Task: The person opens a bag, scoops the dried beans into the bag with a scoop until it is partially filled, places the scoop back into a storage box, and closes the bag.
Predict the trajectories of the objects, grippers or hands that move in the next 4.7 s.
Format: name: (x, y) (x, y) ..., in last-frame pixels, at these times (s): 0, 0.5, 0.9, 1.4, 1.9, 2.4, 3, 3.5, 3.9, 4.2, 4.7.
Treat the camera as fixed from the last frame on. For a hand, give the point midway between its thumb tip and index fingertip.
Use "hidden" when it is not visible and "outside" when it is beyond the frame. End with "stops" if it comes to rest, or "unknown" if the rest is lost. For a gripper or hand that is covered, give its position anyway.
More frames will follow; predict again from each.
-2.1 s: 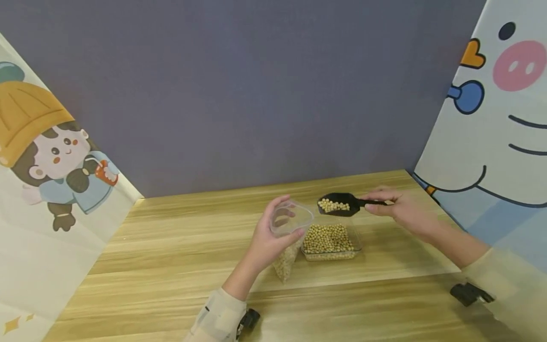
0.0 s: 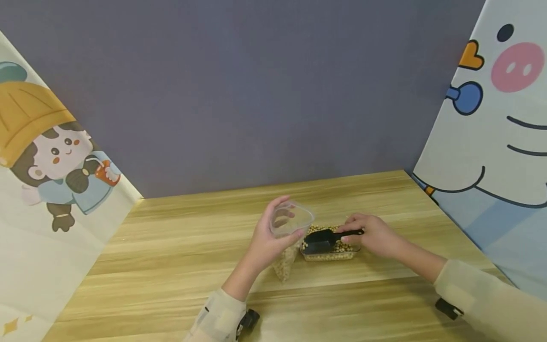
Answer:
black plastic scoop: (327, 239) (329, 238) (344, 221) (328, 231) (327, 237) (334, 233) (345, 202) (320, 202) (315, 205) (313, 205) (351, 197)
right hand: (342, 238) (347, 235) (361, 220) (342, 230) (341, 235) (352, 231) (364, 200) (339, 196) (329, 194) (324, 192) (365, 189)

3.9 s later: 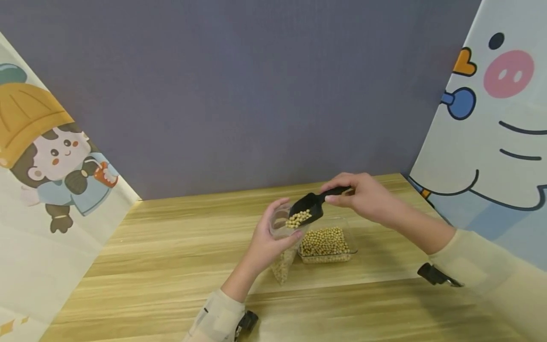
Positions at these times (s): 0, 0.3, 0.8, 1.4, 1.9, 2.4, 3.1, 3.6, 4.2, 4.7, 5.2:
black plastic scoop: (313, 206) (310, 207) (348, 199) (348, 234) (339, 242) (329, 245) (338, 240) (344, 220) (318, 199) (317, 202) (322, 201)
right hand: (326, 196) (321, 194) (361, 191) (354, 224) (352, 240) (343, 248) (357, 240) (364, 221) (339, 195) (336, 195) (340, 192)

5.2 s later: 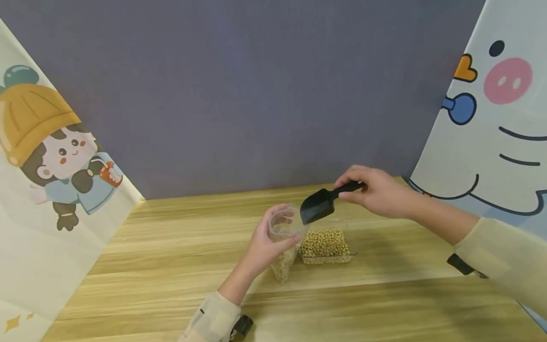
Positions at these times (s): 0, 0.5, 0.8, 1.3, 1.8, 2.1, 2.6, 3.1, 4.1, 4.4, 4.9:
black plastic scoop: (324, 202) (348, 216) (344, 221) (321, 228) (348, 228) (345, 236) (340, 243) (332, 243) (322, 241) (328, 237) (346, 210)
right hand: (341, 194) (360, 209) (349, 216) (327, 225) (362, 224) (356, 230) (354, 242) (349, 243) (337, 241) (346, 236) (367, 211)

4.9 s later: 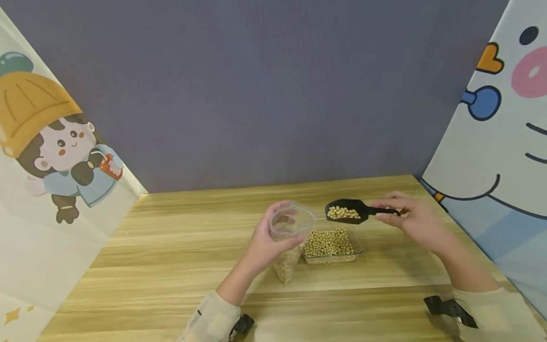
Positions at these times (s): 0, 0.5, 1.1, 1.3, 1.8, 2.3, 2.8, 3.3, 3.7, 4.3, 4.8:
clear zip bag of beans: (289, 243) (287, 246) (287, 245) (287, 244) (287, 244) (289, 246) (291, 246) (290, 246) (291, 252) (291, 257) (298, 265)
black plastic scoop: (354, 211) (317, 207) (331, 190) (343, 216) (325, 241) (332, 243) (359, 239) (355, 241) (368, 240) stops
clear storage box of beans: (331, 243) (331, 243) (331, 243) (331, 243) (331, 243) (336, 243) (360, 240) stops
left hand: (299, 222) (301, 222) (299, 220) (298, 220) (299, 220) (301, 220) (303, 220) (299, 214) (300, 218) (270, 245) (270, 241)
right hand: (376, 212) (345, 204) (358, 188) (365, 207) (344, 235) (350, 240) (376, 238) (369, 235) (299, 233) (312, 247) (325, 234)

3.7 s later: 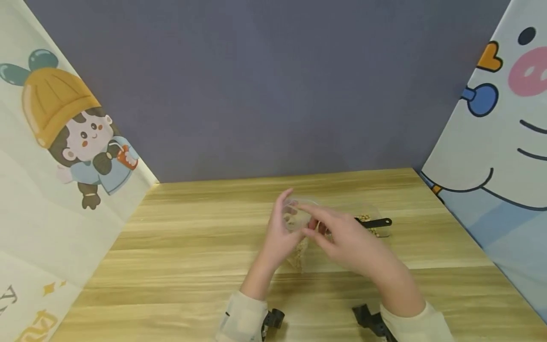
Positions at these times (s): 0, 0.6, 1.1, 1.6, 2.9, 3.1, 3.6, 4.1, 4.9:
clear zip bag of beans: (297, 237) (297, 241) (303, 248) (302, 249) (302, 254) (304, 255) (305, 256) (302, 249) (303, 232)
left hand: (305, 207) (279, 231) (278, 227) (286, 232) (295, 238) (293, 238) (290, 231) (302, 221) (300, 217)
right hand: (304, 220) (316, 233) (328, 222) (322, 233) (316, 239) (325, 239) (326, 230) (307, 221) (309, 223)

